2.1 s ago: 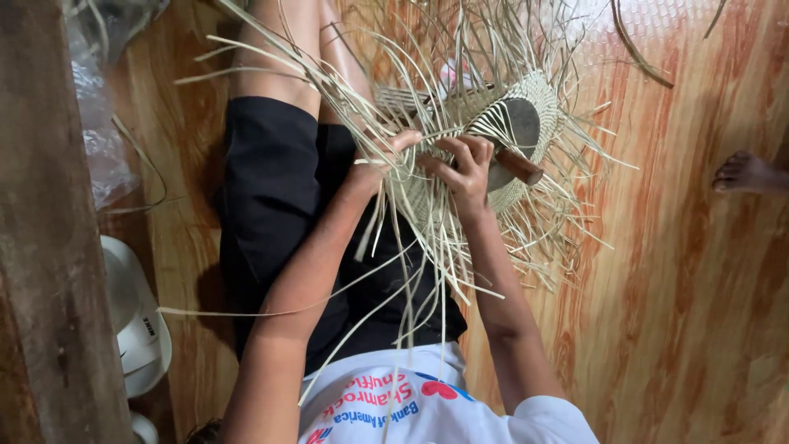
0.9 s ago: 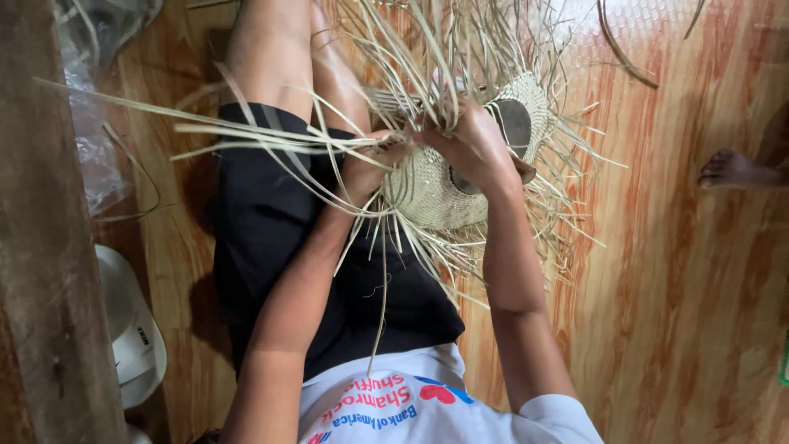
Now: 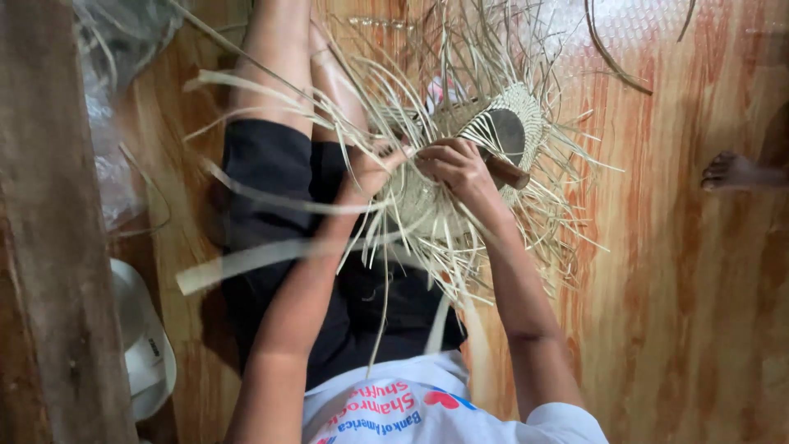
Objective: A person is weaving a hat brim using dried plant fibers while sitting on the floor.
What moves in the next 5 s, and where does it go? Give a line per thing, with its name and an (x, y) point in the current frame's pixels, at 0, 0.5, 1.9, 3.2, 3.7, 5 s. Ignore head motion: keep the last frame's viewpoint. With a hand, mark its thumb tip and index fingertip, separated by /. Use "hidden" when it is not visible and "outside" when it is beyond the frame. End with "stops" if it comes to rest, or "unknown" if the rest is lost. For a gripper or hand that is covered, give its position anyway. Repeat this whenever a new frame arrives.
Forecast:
woven straw hat brim with loose fibers: (434, 179) (446, 180) (448, 184) (453, 190) (462, 196) (466, 196)
left hand: (410, 155)/(400, 151) (395, 168)/(394, 167) (398, 144)/(395, 153) (382, 89)/(383, 101) outside outside
right hand: (421, 177)/(421, 170) (425, 149)/(426, 146) (443, 161)/(455, 156) (446, 153)/(446, 149) (448, 175)/(439, 175) (448, 154)/(447, 154)

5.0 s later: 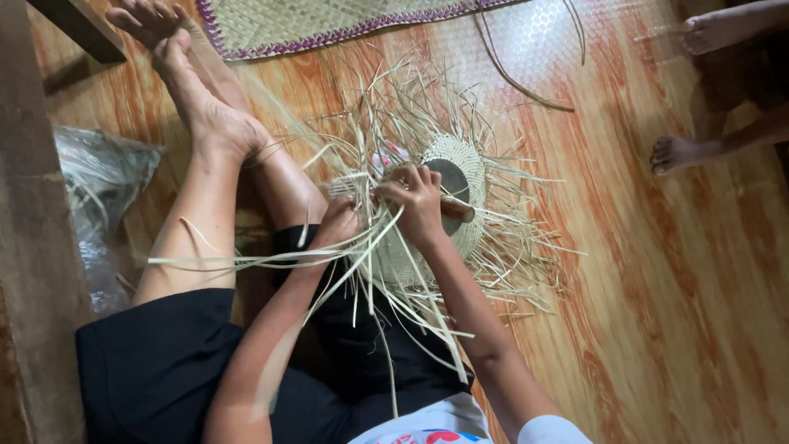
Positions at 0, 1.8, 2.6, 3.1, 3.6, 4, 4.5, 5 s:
woven straw hat brim with loose fibers: (397, 222) (381, 213) (380, 210) (387, 210) (383, 207) (386, 208) (382, 209) (379, 207)
left hand: (176, 50)/(185, 35) (344, 195)/(344, 193) (358, 196)/(352, 204) (374, 195)/(364, 196) (360, 194)/(359, 194) (359, 199)/(361, 204) (356, 201)/(356, 203) (368, 193)/(359, 196)
right hand: (378, 192)/(376, 193) (369, 195)/(376, 194) (371, 195)/(382, 197) (385, 196)/(384, 202) (371, 162)/(374, 159) (371, 171)/(372, 168) (371, 164)/(372, 163) (381, 207)/(389, 212)

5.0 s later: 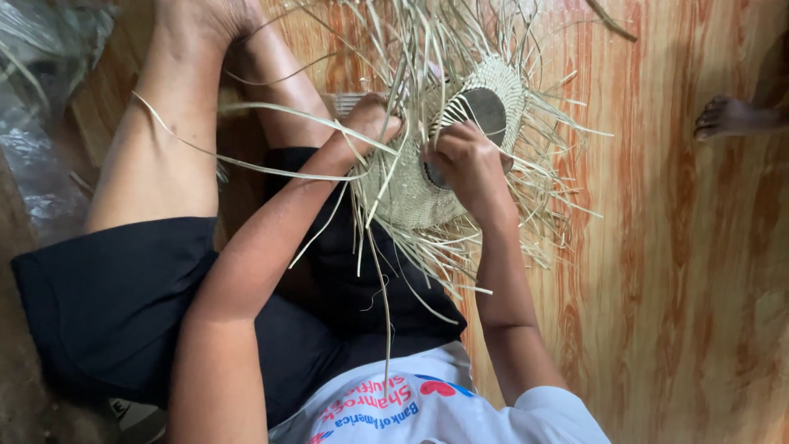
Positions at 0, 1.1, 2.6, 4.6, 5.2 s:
woven straw hat brim with loose fibers: (419, 148) (425, 153) (442, 156) (437, 157) (414, 157)
left hand: (405, 125)/(393, 125) (401, 134)/(402, 130) (412, 139)/(411, 138) (441, 131)/(396, 142) (440, 115)/(396, 129)
right hand: (428, 153)/(438, 161) (465, 146)/(471, 150) (461, 150)/(456, 153) outside (471, 226)/(391, 247)

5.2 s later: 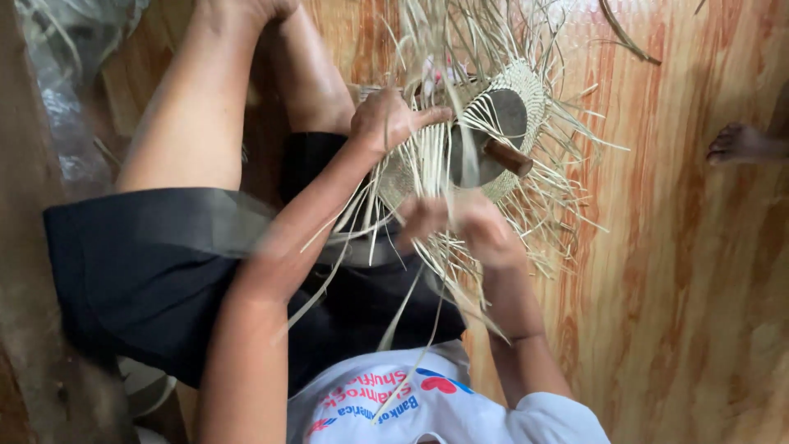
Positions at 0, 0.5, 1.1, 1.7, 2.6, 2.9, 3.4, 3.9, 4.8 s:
woven straw hat brim with loose fibers: (438, 148) (421, 152) (412, 152) (439, 151) (471, 155) (470, 147) (467, 148) (492, 154) (460, 147)
left hand: (466, 108)/(418, 119) (407, 128)/(394, 122) (386, 123)/(382, 133) (406, 146)/(399, 145) (423, 164)/(412, 143) (412, 164)/(405, 150) (407, 166)/(401, 157) (461, 131)/(440, 119) (453, 133)/(434, 116)
right hand: (497, 220)/(408, 236) (416, 168)/(396, 131) (419, 196)/(415, 197) (427, 230)/(404, 199) (549, 211)/(588, 198) (552, 216)/(555, 211) (577, 231)/(582, 229) (598, 231)/(619, 202) (455, 140)/(468, 122)

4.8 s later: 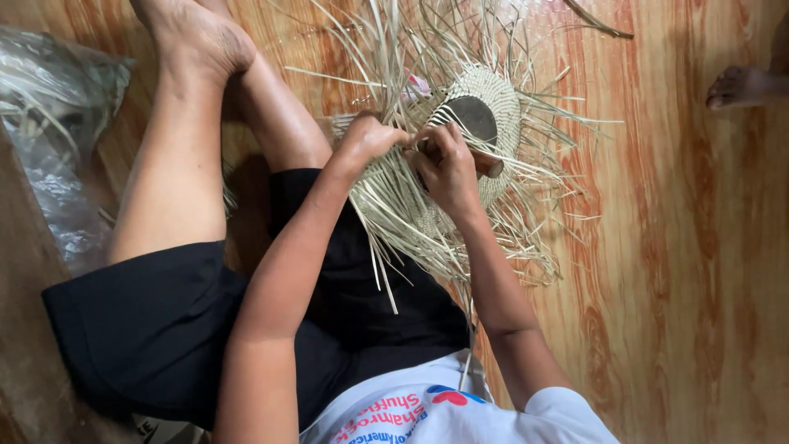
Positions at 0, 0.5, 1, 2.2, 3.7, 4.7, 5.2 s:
woven straw hat brim with loose fibers: (417, 160) (414, 161) (394, 164) (369, 173) (390, 158) (403, 165) (423, 152)
left hand: (409, 148)/(391, 136) (419, 138)/(386, 133) (352, 92)/(351, 78) (337, 188)/(337, 181) (336, 179)/(339, 179) (339, 171)/(337, 163) (348, 166)/(351, 164)
right hand: (408, 155)/(414, 137) (328, 221)/(333, 224) (324, 235)/(315, 225) (336, 177)/(334, 183) (396, 155)/(394, 139) (420, 112)/(425, 113) (360, 164)/(351, 170)

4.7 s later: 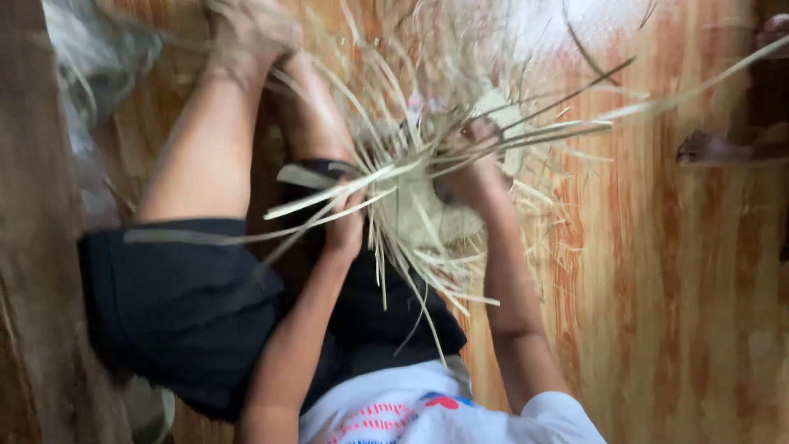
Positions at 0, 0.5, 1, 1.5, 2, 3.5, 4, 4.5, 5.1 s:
woven straw hat brim with loose fibers: (425, 185) (448, 175) (450, 178) (448, 182) (448, 179) (410, 183) (406, 177) stops
left hand: (362, 181)/(361, 173) (372, 177)/(375, 176) (377, 194)/(366, 173) (376, 182)/(379, 181) (369, 191)/(379, 181) (369, 181)/(373, 183) (368, 169)/(367, 175) (373, 174)/(373, 177) (365, 169)/(369, 178)
right hand: (451, 138)/(454, 139) (390, 177)/(380, 182) (390, 176)/(392, 183) (388, 194)/(397, 197) (396, 190)/(395, 194) (356, 147)/(350, 133) (374, 178)/(376, 182) (374, 143)/(373, 135) (376, 160)/(379, 164)

